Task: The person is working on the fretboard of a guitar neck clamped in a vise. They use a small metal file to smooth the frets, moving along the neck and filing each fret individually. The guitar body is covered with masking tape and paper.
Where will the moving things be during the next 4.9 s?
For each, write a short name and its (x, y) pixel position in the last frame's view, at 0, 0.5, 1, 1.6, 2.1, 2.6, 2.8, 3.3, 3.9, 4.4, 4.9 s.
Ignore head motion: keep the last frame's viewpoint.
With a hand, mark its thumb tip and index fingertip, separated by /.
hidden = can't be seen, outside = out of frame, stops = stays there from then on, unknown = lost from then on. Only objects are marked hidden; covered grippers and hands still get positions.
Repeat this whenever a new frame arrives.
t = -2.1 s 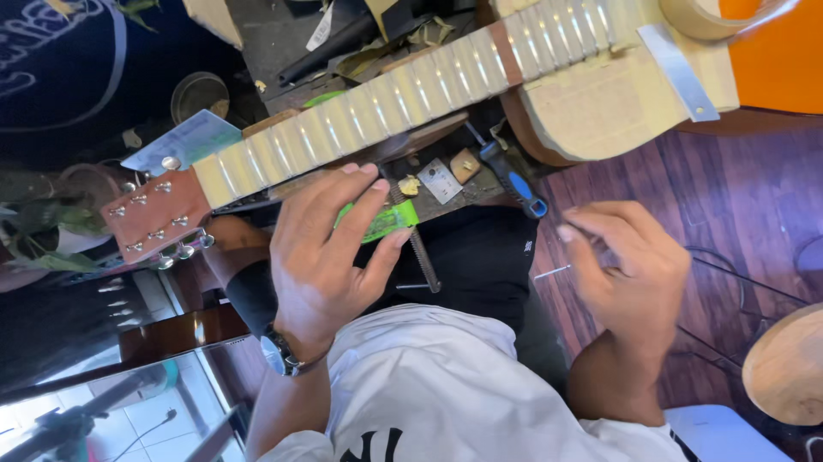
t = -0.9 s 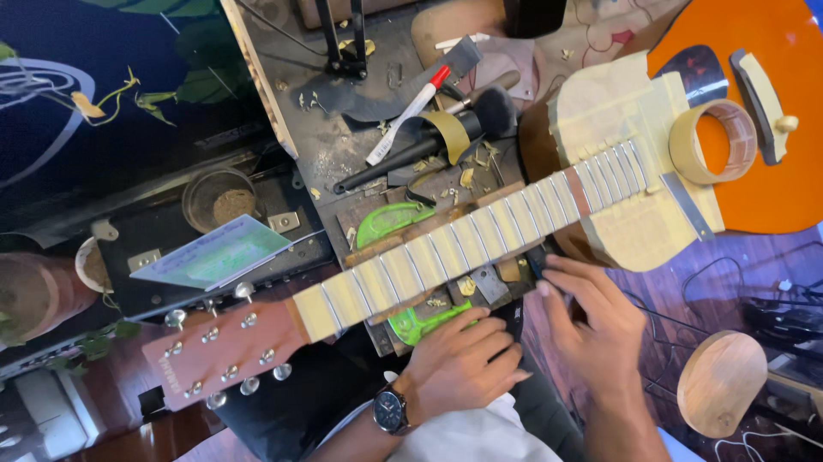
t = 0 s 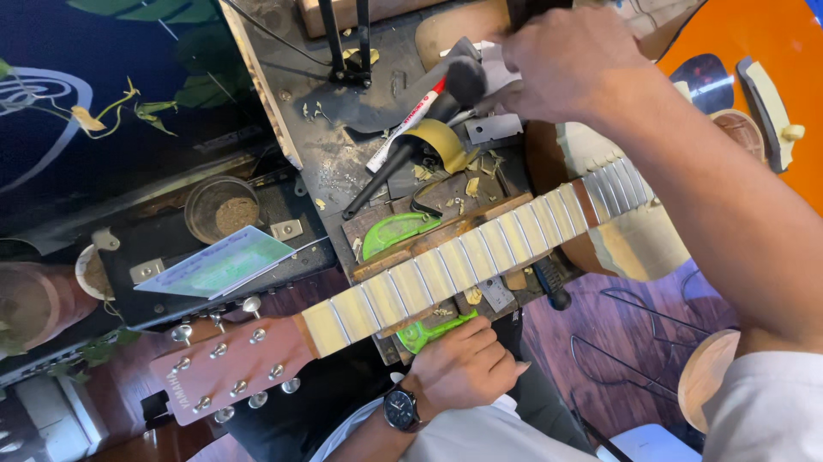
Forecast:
small flat metal fret tool: (494, 128) (482, 109) (389, 361) (373, 342) (377, 339) (379, 338) (379, 341) (370, 339) (365, 329) (368, 332) (359, 294)
left hand: (533, 359)/(496, 369) (528, 369)/(492, 374) (385, 384)/(365, 361) (338, 365)/(337, 361) (324, 365)/(345, 357) (324, 372)/(345, 354) (325, 362)/(350, 358) (320, 351)/(338, 353) (321, 339)/(336, 334) (324, 344)/(341, 337) (312, 325)/(330, 311)
right hand: (500, 104)/(525, 77) (514, 105)/(520, 96) (434, 338)/(413, 336) (403, 309)/(402, 311) (404, 307)/(408, 319) (411, 309)/(409, 315) (413, 308)/(405, 318) (411, 301)/(397, 312) (412, 290)/(389, 306) (418, 293)/(391, 305) (404, 263)/(386, 264)

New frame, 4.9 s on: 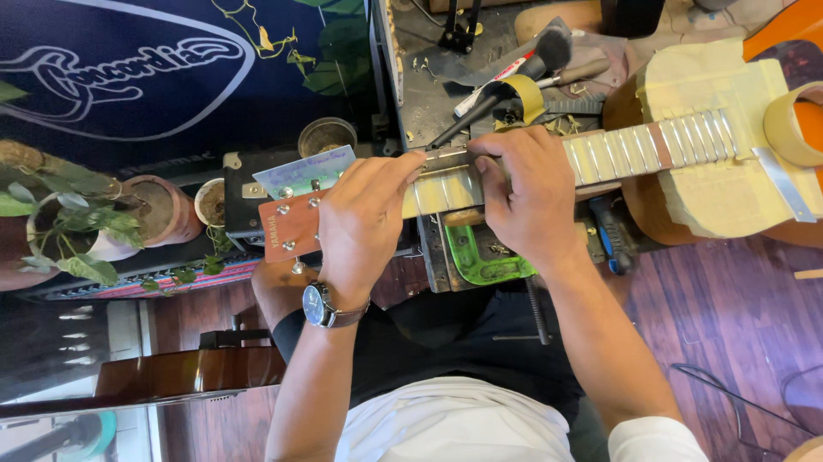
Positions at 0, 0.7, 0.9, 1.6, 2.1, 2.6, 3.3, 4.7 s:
small flat metal fret tool: (446, 162) (444, 160) (444, 157) (444, 161) (476, 156) (474, 157) (474, 166) (474, 193)
left hand: (407, 167)/(423, 160) (402, 170)/(422, 159) (401, 170)/(421, 159) (401, 170)/(419, 159) (437, 162)/(453, 156) (437, 165)/(452, 162) (436, 174)/(451, 169) (440, 193)/(452, 187)
right hand: (486, 155)/(472, 146) (483, 154)/(470, 146) (486, 154)/(469, 147) (479, 152)/(467, 153) (512, 148)/(503, 140) (512, 151)/(498, 144) (509, 156)/(498, 159) (517, 171)/(499, 178)

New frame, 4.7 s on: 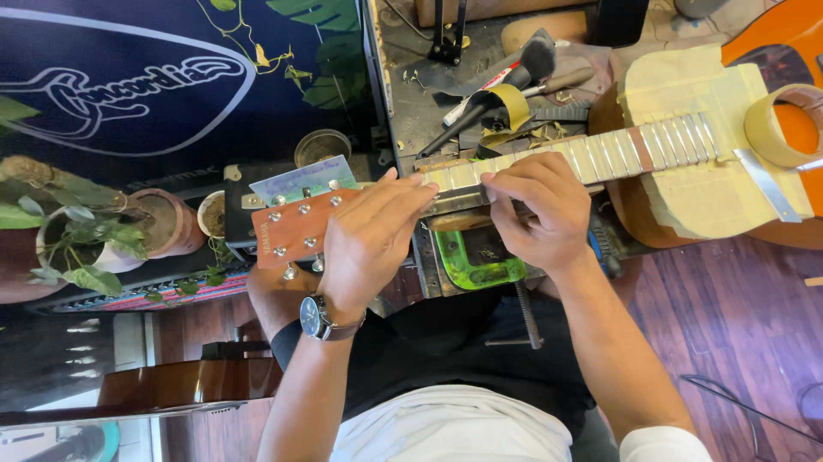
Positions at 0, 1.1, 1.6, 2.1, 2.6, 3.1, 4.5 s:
right hand: (501, 178)/(483, 184) (503, 189)/(483, 189) (487, 201)/(484, 190) (500, 192)/(487, 187) stops

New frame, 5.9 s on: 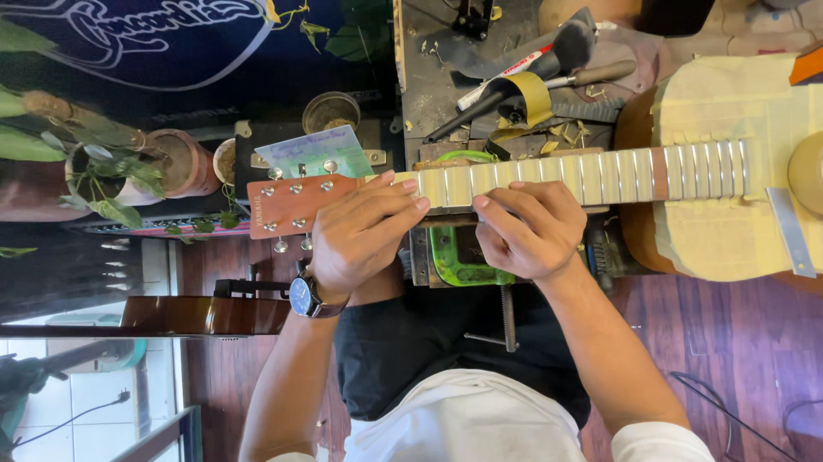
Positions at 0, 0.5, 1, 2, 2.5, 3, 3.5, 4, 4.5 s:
right hand: (500, 203)/(472, 198) (492, 202)/(474, 196) (470, 332)/(488, 339) (471, 327)/(491, 344) (515, 287)/(507, 277) (492, 196)/(481, 197) (490, 198)/(488, 205) (493, 202)/(487, 208) (494, 207)/(485, 210)

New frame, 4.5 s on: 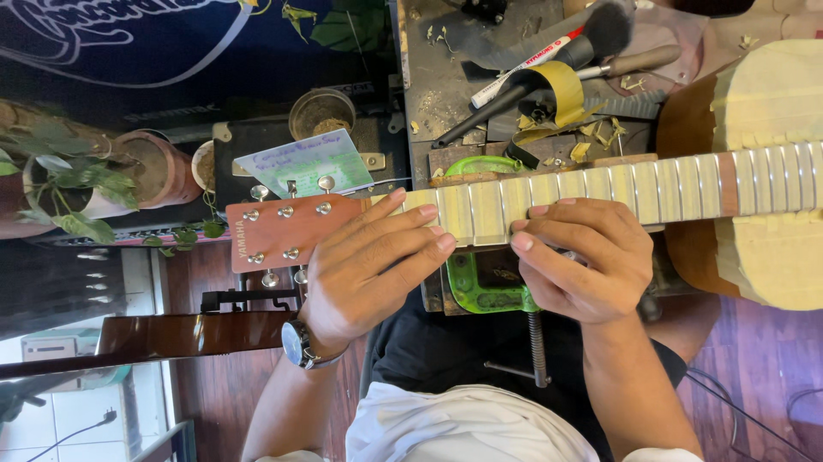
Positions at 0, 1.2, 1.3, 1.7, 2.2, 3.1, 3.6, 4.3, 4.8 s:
small flat metal fret tool: (482, 248) (510, 180) (509, 179) (508, 179) (506, 178) (510, 180) (515, 198) (509, 197) (512, 203)
left hand: (439, 246)/(449, 247) (461, 184)/(478, 177) (462, 184)/(479, 177) (462, 185)/(480, 178) (463, 184)/(478, 179) (462, 191)/(484, 185) (471, 206)/(492, 206) (464, 205)/(485, 205) (466, 207)/(484, 208)
right hand: (527, 237)/(516, 242) (565, 172)/(546, 166) (560, 171)/(544, 164) (559, 173)/(544, 166) (564, 171)/(544, 169) (569, 172)/(544, 174) (568, 189)/(547, 188) (566, 189)/(540, 193) (568, 191)/(538, 194)

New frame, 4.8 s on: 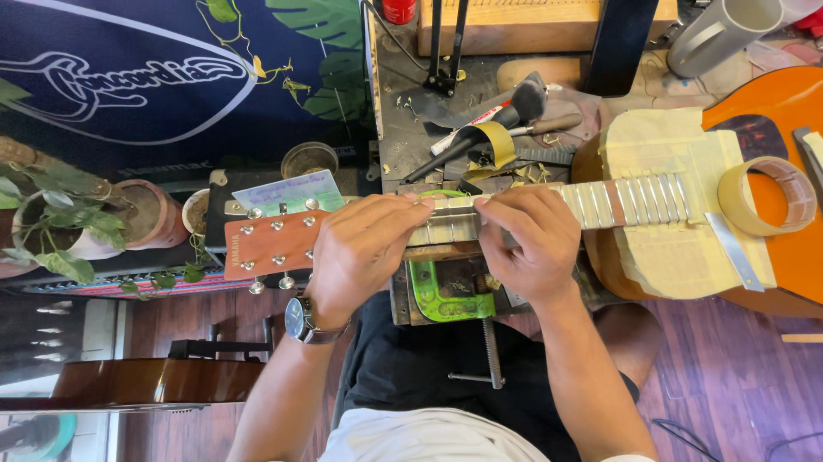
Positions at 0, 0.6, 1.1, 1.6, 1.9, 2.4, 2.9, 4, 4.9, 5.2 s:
small flat metal fret tool: (454, 212) (456, 230) (457, 231) (458, 237) (458, 236) (458, 237) (461, 241) (459, 240) (478, 194) (478, 192)
left hand: (420, 214)/(432, 213) (423, 227)/(435, 228) (426, 227)/(434, 229) (423, 238)/(434, 238) (425, 239)/(432, 241) (427, 241)/(432, 244) (426, 245)/(435, 243) (426, 243)/(433, 244) (444, 198)/(454, 195) (444, 196)/(453, 197)
right hand: (497, 204)/(473, 204) (496, 216)/(477, 216) (496, 216)/(478, 219) (493, 227)/(478, 230) (498, 225)/(479, 230) (493, 225)/(477, 231) (492, 229)/(481, 236) (492, 228)/(481, 235) (519, 190)/(504, 178) (514, 191)/(503, 180)

